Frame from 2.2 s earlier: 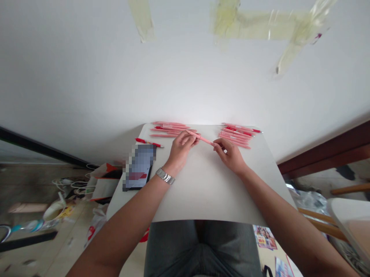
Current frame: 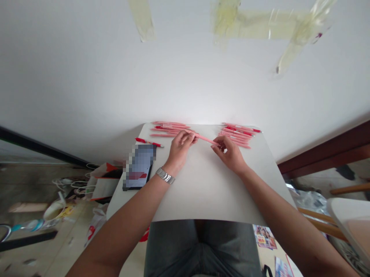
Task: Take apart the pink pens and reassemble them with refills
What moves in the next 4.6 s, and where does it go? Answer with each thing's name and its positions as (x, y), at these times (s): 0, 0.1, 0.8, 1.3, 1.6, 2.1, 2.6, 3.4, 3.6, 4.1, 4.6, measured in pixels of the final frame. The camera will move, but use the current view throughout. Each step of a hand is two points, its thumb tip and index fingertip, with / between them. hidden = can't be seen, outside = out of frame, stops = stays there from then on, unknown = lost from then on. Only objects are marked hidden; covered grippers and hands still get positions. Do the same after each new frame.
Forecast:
pink pen: (204, 138) (204, 139) (204, 139) (204, 139) (205, 139) (209, 137) (214, 137) (212, 148) (211, 152) stops
left hand: (195, 135)/(194, 136) (195, 135)/(195, 136) (195, 135)/(194, 136) (195, 135)/(195, 136) (195, 135)/(194, 137) (198, 137)/(195, 136) (201, 142)/(199, 140) (209, 147)/(206, 151) (210, 151)/(209, 152) (214, 155)/(210, 154) (214, 155)/(209, 149)
right hand: (212, 146)/(215, 145) (214, 145)/(214, 147) (212, 147)/(214, 143) (212, 146)/(213, 144) (213, 145)/(214, 143) (220, 138)/(220, 138) (225, 135)/(222, 133) (223, 136)/(216, 139) (220, 139)/(213, 142) (218, 141)/(213, 136) (216, 143)/(217, 135)

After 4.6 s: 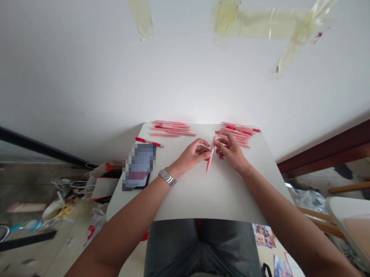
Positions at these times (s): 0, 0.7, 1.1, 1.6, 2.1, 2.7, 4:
left hand: (214, 154)/(209, 148) (214, 155)/(212, 140) (214, 155)/(212, 141) (214, 155)/(212, 140) (214, 155)/(212, 140) (213, 155)/(212, 140) (213, 153)/(211, 143)

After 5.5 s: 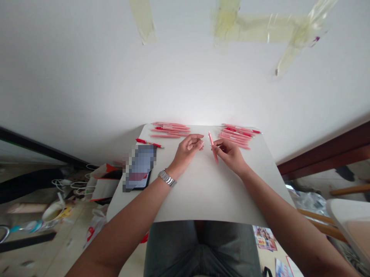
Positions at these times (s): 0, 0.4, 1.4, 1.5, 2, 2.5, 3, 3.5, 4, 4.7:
pink pen: (213, 148) (210, 149) (222, 141) (225, 139) (230, 135) (234, 133) (238, 132) stops
left hand: (204, 143)/(204, 138) (203, 142)/(204, 139) (201, 142)/(199, 140) (200, 142)/(198, 140) (202, 145)/(201, 144) stops
right hand: (213, 147)/(213, 148) (212, 152)/(210, 151) (220, 142)/(218, 140) (224, 140)/(221, 138) (228, 138)/(226, 135) (230, 137)/(228, 134) (236, 135)/(234, 133) (243, 131)/(239, 130) (244, 131)/(239, 130) (217, 140)/(221, 143)

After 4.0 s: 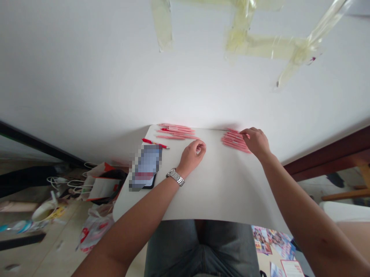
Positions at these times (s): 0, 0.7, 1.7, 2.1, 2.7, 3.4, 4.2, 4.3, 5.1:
left hand: (205, 148)/(206, 148) (205, 148)/(206, 147) (205, 148)/(206, 149) (205, 148)/(206, 149) (205, 148)/(206, 149) (205, 148)/(206, 149) (203, 145)/(203, 145) (196, 142)/(197, 142) (166, 138)/(167, 139)
right hand: (245, 135)/(240, 134) (220, 143)/(223, 146) (215, 151)/(218, 154) stops

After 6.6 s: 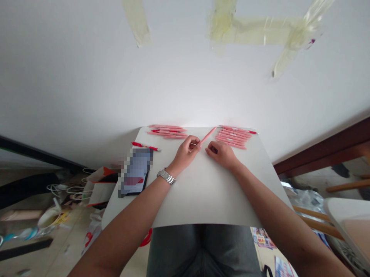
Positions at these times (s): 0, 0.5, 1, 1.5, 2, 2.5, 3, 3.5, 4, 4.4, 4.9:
pink pen: (205, 138) (208, 141) (208, 142) (207, 141) (204, 143) (208, 144) (212, 142) (211, 147) (206, 151) (205, 149) (205, 147)
left hand: (202, 145)/(200, 144) (204, 147)/(202, 146) (203, 147)/(201, 146) (202, 146)/(200, 144) (199, 144)/(197, 141) (204, 148)/(203, 146) (206, 150)/(205, 149) (199, 141)/(200, 140) stops
right hand: (208, 150)/(211, 153) (208, 150)/(211, 154) (208, 150)/(210, 151) (214, 142)/(215, 145) (215, 141)/(215, 142) (218, 139)/(217, 140) (212, 143)/(210, 145) (210, 146)/(211, 147) (206, 153)/(204, 152) (206, 150)/(204, 151) (208, 149)/(205, 154)

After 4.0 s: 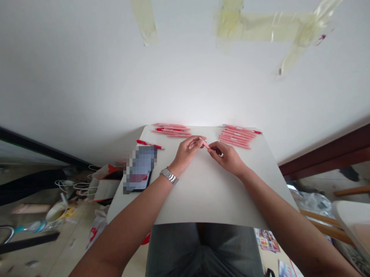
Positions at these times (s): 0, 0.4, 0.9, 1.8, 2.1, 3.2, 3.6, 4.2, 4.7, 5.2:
pink pen: (210, 149) (209, 147) (209, 145) (209, 145) (209, 144) stops
left hand: (203, 141)/(206, 139) (200, 139)/(202, 137) (202, 140)/(207, 144) (201, 140)/(206, 140) (201, 140)/(205, 140) (197, 138)/(201, 138) stops

